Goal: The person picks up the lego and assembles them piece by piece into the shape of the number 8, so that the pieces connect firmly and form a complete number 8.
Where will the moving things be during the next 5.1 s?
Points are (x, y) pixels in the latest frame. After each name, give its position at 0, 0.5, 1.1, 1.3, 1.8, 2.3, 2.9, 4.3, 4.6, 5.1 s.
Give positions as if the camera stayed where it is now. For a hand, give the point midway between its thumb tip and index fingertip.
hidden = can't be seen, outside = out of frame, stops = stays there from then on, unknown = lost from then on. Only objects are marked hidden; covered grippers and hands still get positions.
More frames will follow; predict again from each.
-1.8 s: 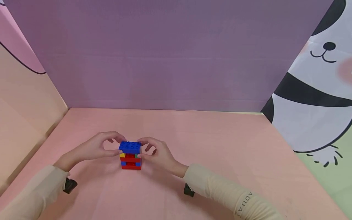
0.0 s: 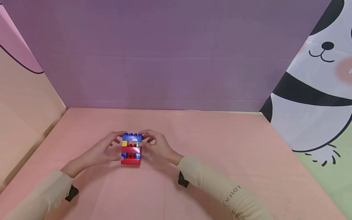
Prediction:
right hand: (148, 137) (148, 139) (147, 144) stops

